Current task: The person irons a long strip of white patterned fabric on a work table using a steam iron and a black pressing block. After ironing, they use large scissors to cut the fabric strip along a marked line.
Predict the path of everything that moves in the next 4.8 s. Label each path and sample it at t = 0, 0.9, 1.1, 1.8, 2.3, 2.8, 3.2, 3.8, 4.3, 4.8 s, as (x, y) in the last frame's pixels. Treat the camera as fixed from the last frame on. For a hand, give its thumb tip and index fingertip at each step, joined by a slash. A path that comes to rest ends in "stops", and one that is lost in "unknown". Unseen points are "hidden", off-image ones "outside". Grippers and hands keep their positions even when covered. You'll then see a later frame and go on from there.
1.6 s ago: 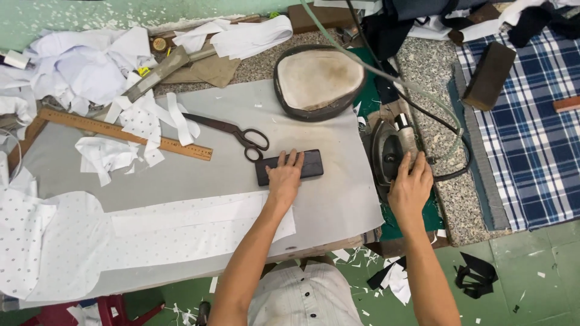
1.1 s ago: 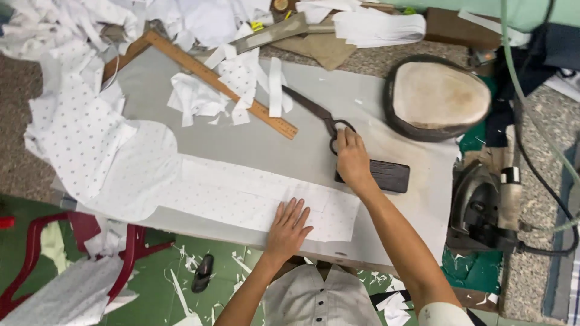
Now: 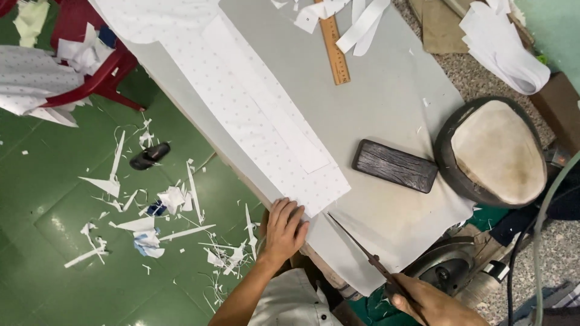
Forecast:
large dark scissors: (376, 263) (345, 230) (342, 226) (335, 214) (320, 192) (317, 185) (307, 169) (291, 146) (287, 136) (274, 121)
left hand: (306, 221)/(302, 208) (301, 222)/(305, 207) (301, 222)/(305, 207) (303, 223)/(304, 208) (292, 194)/(292, 182) (289, 186)/(284, 176) (280, 169)/(277, 162) (278, 167)/(277, 161) (260, 139)/(252, 129) (248, 128)/(246, 124)
right hand: (390, 289)/(375, 288) (359, 264)/(353, 266) (357, 258)/(348, 258) (350, 244)/(342, 246) (334, 221)/(330, 223) (332, 216)/(328, 219) (322, 200)/(322, 205) (307, 176)/(308, 185) (304, 165)/(304, 177) (288, 152)/(295, 165)

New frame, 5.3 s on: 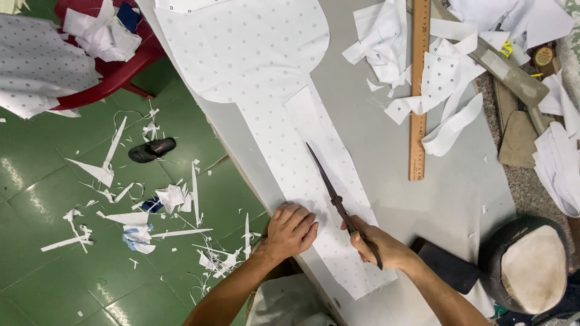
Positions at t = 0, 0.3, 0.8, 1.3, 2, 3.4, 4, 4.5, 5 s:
large dark scissors: (338, 202) (338, 201) (325, 177) (315, 157) (383, 180) (247, 111) (266, 226) (318, 293) (334, 288)
long white patterned fabric offcut: hidden hidden hidden hidden (291, 183) (197, 8) stops
left hand: (317, 222)/(314, 216) (315, 221)/(313, 216) (314, 221)/(313, 216) (313, 220)/(310, 216) (296, 186)/(297, 187) (241, 72)/(255, 51) (244, 79)/(260, 55) (314, 215)/(335, 188) (315, 213)/(336, 190)
right hand: (349, 231)/(341, 234) (349, 231)/(342, 233) (336, 202)/(337, 217) (325, 183)/(318, 190) (393, 213)/(364, 212) (223, 120)/(204, 129) (237, 251)/(222, 239) (303, 316)/(285, 293) (313, 300)/(294, 297)

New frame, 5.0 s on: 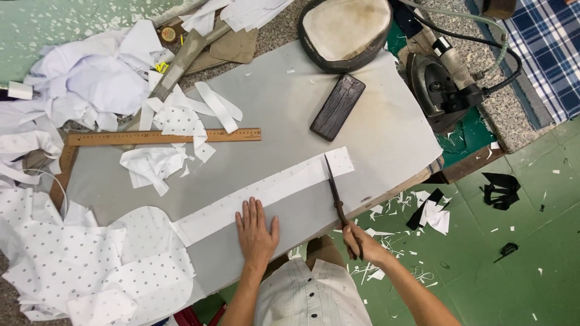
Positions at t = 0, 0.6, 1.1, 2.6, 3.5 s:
large dark scissors: (340, 206) (334, 202) (310, 199) (230, 212) (342, 166)
long white patterned fabric strip: (265, 193) (265, 193) (256, 195) (268, 197) (216, 200)
left hand: (275, 218)/(258, 201) (185, 238)/(176, 240) (180, 224)/(186, 224) (218, 245)/(227, 243) (280, 199)/(280, 196)
right hand: (342, 228)/(344, 240) (328, 234)/(334, 226) (314, 231)/(319, 225) (256, 221)/(260, 203) (367, 179)/(365, 182)

